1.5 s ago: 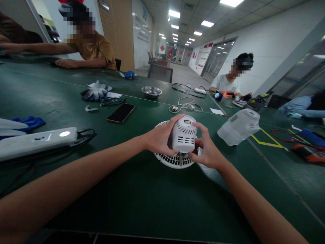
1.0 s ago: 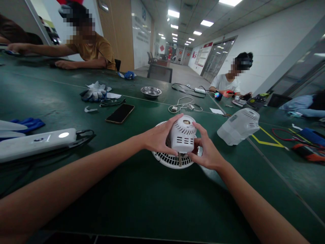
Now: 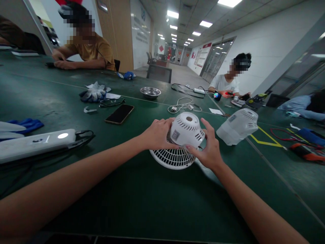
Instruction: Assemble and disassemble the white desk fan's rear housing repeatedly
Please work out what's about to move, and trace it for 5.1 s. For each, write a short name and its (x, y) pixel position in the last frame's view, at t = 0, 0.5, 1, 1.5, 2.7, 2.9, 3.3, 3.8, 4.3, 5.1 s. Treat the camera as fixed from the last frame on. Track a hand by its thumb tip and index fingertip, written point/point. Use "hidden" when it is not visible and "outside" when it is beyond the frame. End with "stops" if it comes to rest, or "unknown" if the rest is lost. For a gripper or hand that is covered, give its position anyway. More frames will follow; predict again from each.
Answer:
white fan grille with motor: (172, 149) (170, 150) (167, 156) (168, 150) (169, 149) (169, 149) (171, 149) (169, 156) (168, 155) (169, 153)
white vented rear housing: (187, 131) (185, 133) (183, 138) (183, 137) (183, 137) (185, 138) (186, 133) (185, 139) (183, 138) (187, 135)
left hand: (180, 148)/(178, 122) (178, 151)/(181, 120) (174, 152)/(182, 128) (171, 144)/(183, 114) (180, 162)/(184, 116) (185, 163)/(185, 116) (179, 146)/(181, 121) (175, 152)/(181, 132) (173, 152)/(184, 129) (177, 146)/(182, 128)
right hand: (186, 145)/(200, 119) (186, 147)/(192, 123) (183, 152)/(188, 126) (184, 153)/(192, 122) (185, 158)/(190, 129) (180, 155)/(192, 126) (187, 146)/(197, 121) (184, 153)/(193, 122) (182, 152)/(190, 125) (187, 147)/(200, 120)

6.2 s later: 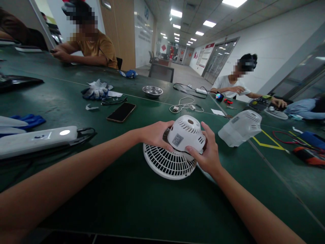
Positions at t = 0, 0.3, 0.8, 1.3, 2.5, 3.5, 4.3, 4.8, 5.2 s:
white fan grille with motor: (170, 154) (170, 154) (170, 153) (170, 154) (176, 147) (176, 141) (185, 136) (176, 130) (175, 129)
white vented rear housing: (187, 135) (187, 136) (187, 137) (187, 137) (186, 137) (190, 129) (211, 127) (215, 130) (214, 131)
left hand: (173, 152)/(183, 128) (177, 146)/(182, 130) (177, 147)/(178, 132) (177, 147)/(177, 133) (181, 154)/(187, 122) (163, 117)/(165, 120) (170, 126)/(168, 128) (164, 123)/(163, 124) (163, 124)/(162, 124)
right hand: (186, 146)/(201, 122) (187, 147)/(197, 122) (187, 149)/(195, 123) (186, 150)/(193, 125) (189, 153)/(192, 126) (189, 145)/(201, 121) (203, 132)/(211, 121) (213, 132)/(221, 122) (234, 132)/(255, 128)

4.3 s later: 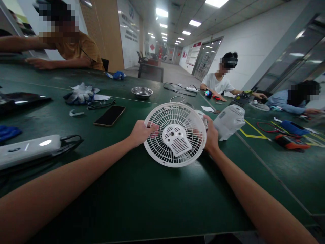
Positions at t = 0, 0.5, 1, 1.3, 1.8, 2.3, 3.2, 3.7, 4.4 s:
white fan grille with motor: (175, 135) (167, 130) (166, 129) (166, 129) (166, 130) stops
stack of white rear housings: (229, 122) (229, 122) (229, 122) (237, 115) (216, 114) (230, 119) (233, 119) (229, 121) (229, 121)
white vented rear housing: hidden hidden hidden hidden hidden hidden (245, 111) (227, 115) (191, 123)
left hand: (159, 126)/(158, 128) (154, 124)/(153, 124) (153, 124)/(153, 125) (153, 124)/(153, 125) (154, 124)/(153, 124) (153, 124)/(153, 125) (154, 124)/(153, 125) (155, 124)/(154, 125) (153, 120)/(152, 125)
right hand: (193, 130)/(200, 118) (202, 129)/(209, 118) (221, 127)/(240, 121) (222, 123)/(239, 122) (206, 124)/(219, 122) (226, 124)/(238, 121) (238, 121)/(249, 117) unknown

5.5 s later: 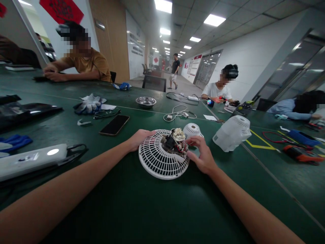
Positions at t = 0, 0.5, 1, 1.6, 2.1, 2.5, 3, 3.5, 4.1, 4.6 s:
white fan grille with motor: (165, 153) (165, 153) (165, 153) (164, 154) (164, 155) (164, 155) (165, 155) (165, 155) (164, 164) (164, 165)
white vented rear housing: (193, 132) (196, 133) (188, 130) (177, 140) (177, 141) (177, 140) (177, 139) (177, 140) (178, 142) (178, 143)
left hand: (156, 133)/(158, 134) (156, 132)/(157, 135) (156, 132)/(157, 135) (156, 132)/(157, 136) (156, 132)/(157, 135) (156, 132)/(157, 136) (157, 132)/(157, 136) (157, 132)/(157, 136) (173, 152)/(168, 139) (171, 155)/(172, 137)
right hand: (186, 150)/(190, 137) (205, 132)/(200, 132) (194, 139)/(198, 128) (180, 153)/(186, 133) (181, 153)/(187, 133) (182, 153)/(187, 133) (182, 151)/(189, 133) (182, 152)/(188, 133) (183, 153)/(186, 132) (183, 154)/(185, 131)

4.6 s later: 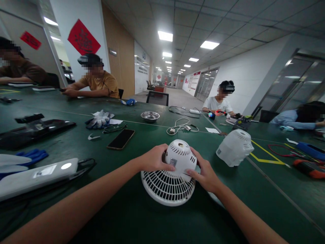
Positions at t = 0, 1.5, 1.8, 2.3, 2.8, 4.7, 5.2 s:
white fan grille with motor: (168, 180) (167, 176) (170, 172) (175, 172) (174, 172) (179, 158) (176, 156)
white vented rear housing: (181, 159) (180, 157) (181, 158) (180, 158) (180, 159) (208, 147) (210, 151)
left hand: (175, 170)/(176, 152) (175, 170)/(174, 153) (171, 162)/(176, 145) (177, 175)/(182, 142) (175, 177)/(179, 144) (165, 150)/(164, 151) (164, 150)/(162, 150)
right hand: (186, 169)/(187, 146) (181, 169)/(186, 146) (185, 171)/(189, 146) (185, 173)/(188, 146) (185, 176)/(185, 147) (204, 151)/(210, 141) (209, 152)/(214, 143)

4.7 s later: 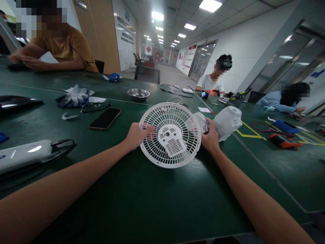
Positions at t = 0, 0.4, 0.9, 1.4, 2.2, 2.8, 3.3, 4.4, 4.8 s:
white fan grille with motor: (170, 135) (167, 134) (166, 134) (167, 134) (167, 134) (167, 134) (168, 134) (171, 127) (165, 141)
stack of white rear housings: (227, 123) (227, 123) (234, 116) (240, 111) (227, 120) (228, 120) (222, 123) stops
white vented rear housing: hidden hidden hidden hidden hidden (239, 112) (195, 118) (188, 125) (188, 125)
left hand: (155, 127)/(154, 129) (153, 128)/(152, 129) (153, 127)/(152, 129) (153, 128)/(153, 129) (153, 128)/(152, 129) (153, 128)/(152, 129) (154, 127)/(152, 129) (152, 122)/(152, 123) (146, 117)/(154, 127)

